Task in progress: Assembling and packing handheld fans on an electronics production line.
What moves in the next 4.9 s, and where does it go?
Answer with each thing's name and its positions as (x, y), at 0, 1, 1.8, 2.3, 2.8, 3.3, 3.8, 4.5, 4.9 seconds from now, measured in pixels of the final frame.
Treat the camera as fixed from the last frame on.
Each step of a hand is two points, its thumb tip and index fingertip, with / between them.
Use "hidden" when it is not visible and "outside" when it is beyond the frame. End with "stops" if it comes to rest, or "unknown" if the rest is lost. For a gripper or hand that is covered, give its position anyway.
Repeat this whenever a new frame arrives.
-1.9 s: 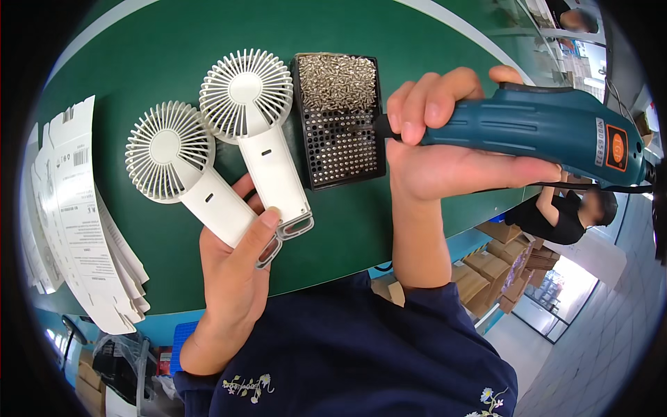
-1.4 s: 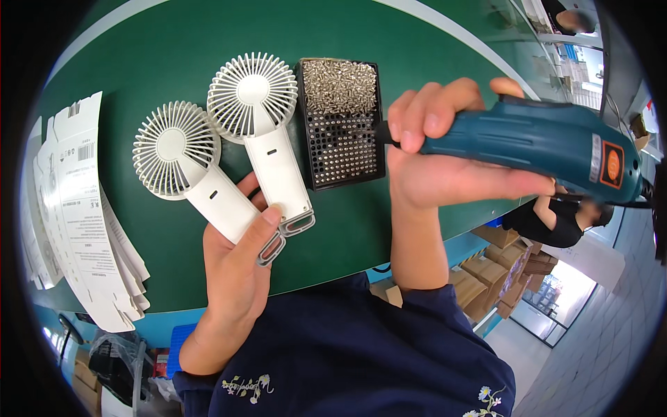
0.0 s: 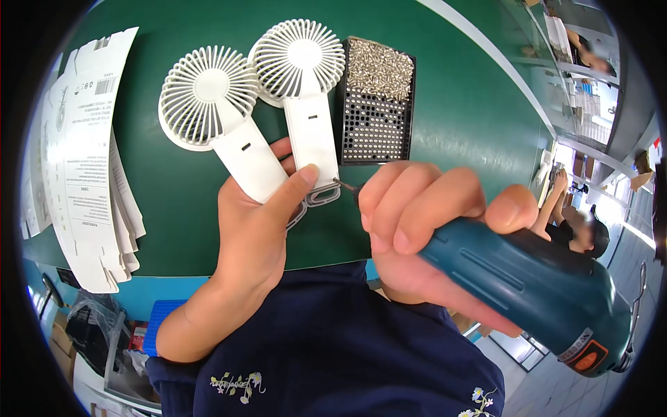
teal electric screwdriver: (500, 269) (517, 146) (515, 147) (509, 272) (484, 285) (532, 167) (519, 112) (518, 105) (544, 167)
left hand: (312, 171)/(300, 142) (308, 169)/(296, 144) (306, 170)/(296, 144) (307, 165)/(300, 143) (311, 165)/(305, 144) (308, 160)/(303, 143) (279, 150)/(300, 142) (278, 148)/(300, 140) (262, 145)/(299, 138)
right hand: (523, 332)/(527, 201) (538, 228)/(517, 79) (538, 231)/(519, 80) (553, 347)/(583, 230) (499, 345)/(495, 233) (565, 249)/(567, 105) (551, 191)/(508, 53) (554, 175)/(506, 51) (581, 256)/(582, 97)

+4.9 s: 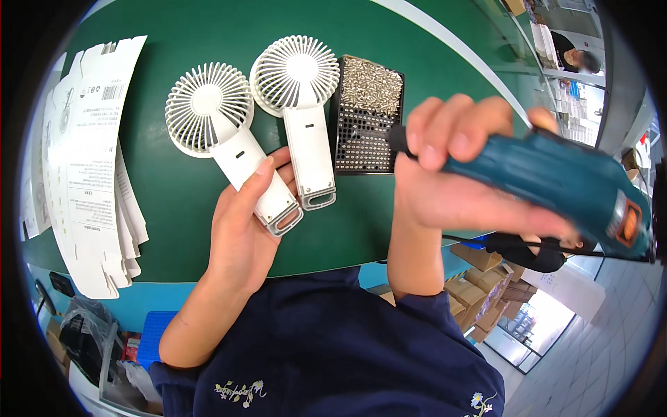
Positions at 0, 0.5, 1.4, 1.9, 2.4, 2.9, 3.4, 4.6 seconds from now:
teal electric screwdriver: (521, 170) (480, 249) (457, 252) (462, 182) (451, 146) (404, 141) (404, 141) (449, 259)
left hand: (263, 157)/(295, 150) (265, 157)/(297, 150) (261, 154)/(298, 150) (288, 190)/(295, 156) (260, 176)/(275, 155) (246, 168)/(278, 151) (250, 168)/(280, 153) (255, 165)/(283, 152)
right hand: (562, 249)/(554, 106) (538, 306)/(514, 192) (518, 308)/(486, 176) (538, 230)/(461, 87) (525, 167)/(473, 94) (468, 140)/(418, 107) (469, 141)/(418, 106) (509, 316)/(495, 198)

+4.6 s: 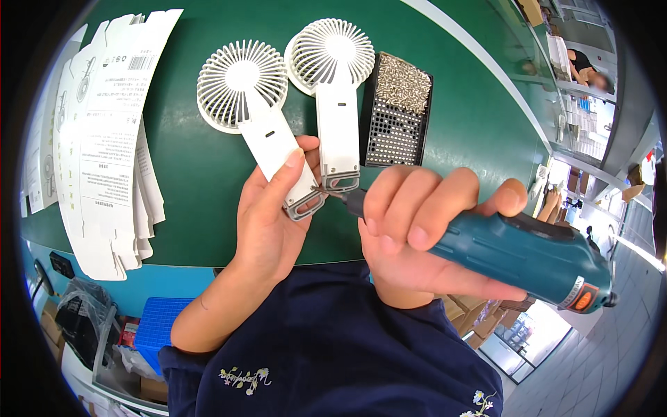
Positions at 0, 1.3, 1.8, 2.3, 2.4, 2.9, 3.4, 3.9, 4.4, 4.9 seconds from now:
white handheld fan: (261, 120) (259, 119) (262, 120) (266, 117) (264, 117) (268, 116) (265, 115) (235, 158) (225, 152) (240, 164)
white handheld fan: (336, 91) (332, 91) (335, 92) (335, 91) (334, 92) (337, 91) (342, 107) (303, 122) (301, 124) (306, 131)
teal electric screwdriver: (488, 243) (520, 134) (535, 174) (496, 273) (486, 276) (522, 262) (476, 152) (462, 156) stops
left hand: (290, 150)/(316, 140) (284, 151)/(308, 142) (292, 151)/(315, 142) (299, 149)/(318, 140) (297, 150)/(317, 141) (301, 151)/(319, 141) (345, 160)/(332, 144) (317, 183)/(314, 165) (311, 178)/(303, 161) (310, 177)/(319, 166)
right hand: (527, 305)/(526, 192) (541, 200)/(512, 89) (560, 242)/(565, 125) (521, 322)/(518, 194) (479, 296)/(487, 203) (551, 314)/(541, 198) (479, 156)/(463, 155) (338, 209)/(332, 206) (335, 231)/(339, 238) (307, 230)/(306, 228)

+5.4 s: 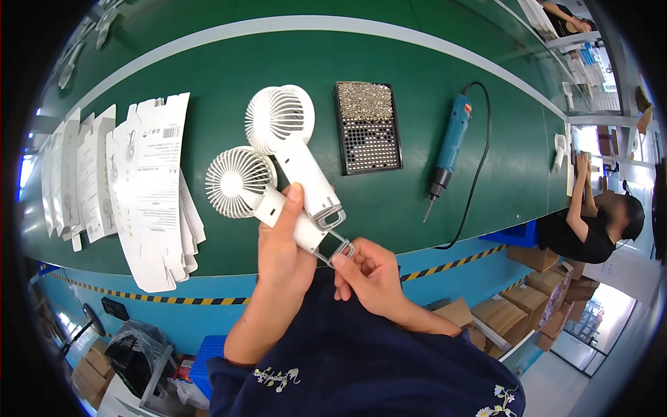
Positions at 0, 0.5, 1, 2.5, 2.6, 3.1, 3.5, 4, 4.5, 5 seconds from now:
white handheld fan: (265, 203) (263, 207) (419, 177) (515, 140) (529, 149) (548, 153) (558, 154) stops
white handheld fan: (290, 148) (302, 154) (496, 167) (536, 150) (548, 158) (561, 151) (571, 153) stops
white handheld fan: (105, 25) (105, 25) (105, 25) (105, 25) (105, 25) (105, 25) (105, 25) (105, 25) outside (109, 24)
left hand: (292, 186)/(302, 172) (306, 200)/(304, 188) (457, 208)/(444, 163) (299, 205)/(300, 200) (257, 225)/(254, 220) (284, 236)/(282, 232) (213, 133)/(204, 116) (131, 35)/(141, 7) outside (139, 15)/(134, 14)
right hand: (337, 254)/(339, 263) (339, 234)/(353, 189) (436, 224)/(421, 194) (505, 151)/(517, 154) (523, 156)/(533, 162) (544, 162)/(552, 165) (480, 205)/(483, 196) (435, 223)/(448, 206) (434, 212)/(445, 202) (423, 210)/(435, 199)

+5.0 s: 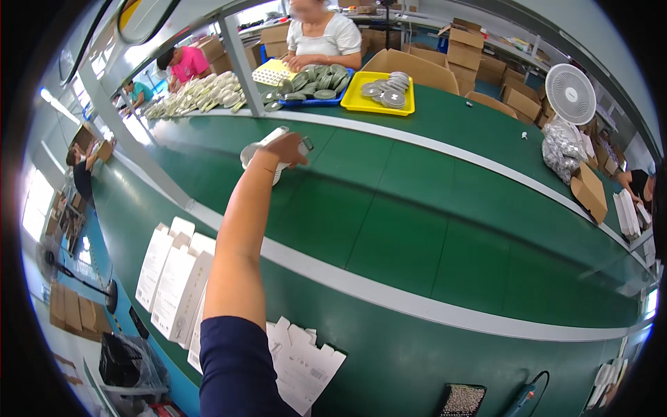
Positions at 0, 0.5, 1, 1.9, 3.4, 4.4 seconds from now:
teal electric screwdriver: (520, 402) (520, 402) (520, 402) (520, 402) outside outside
white handheld fan: (271, 156) (275, 159) (348, 219) (360, 277) outside outside
white handheld fan: (267, 141) (269, 148) (386, 223) (435, 276) outside (418, 416)
left hand: (302, 164)/(297, 154) (298, 150)/(288, 136) (375, 258)/(372, 251) (394, 258)/(390, 257) outside/(402, 413) outside/(400, 413)
right hand: outside outside outside (425, 290)/(437, 283) outside/(543, 415) outside/(530, 400)

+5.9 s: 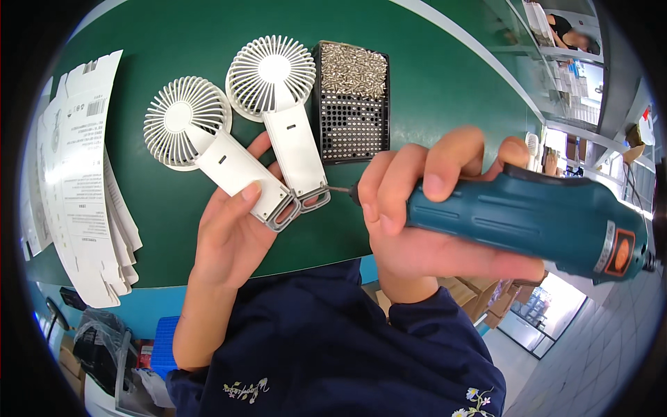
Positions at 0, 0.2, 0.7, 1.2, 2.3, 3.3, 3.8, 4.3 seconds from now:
teal electric screwdriver: (500, 213) (494, 206) (517, 227) (510, 118) (493, 258) (478, 267) (470, 274) (474, 208)
right hand: (537, 284)/(528, 153) (527, 280)/(518, 136) (554, 297)/(563, 173) (532, 186)/(499, 60) (527, 324)/(542, 180) (516, 335)/(536, 188) (507, 346)/(525, 196) (534, 271)/(507, 127)

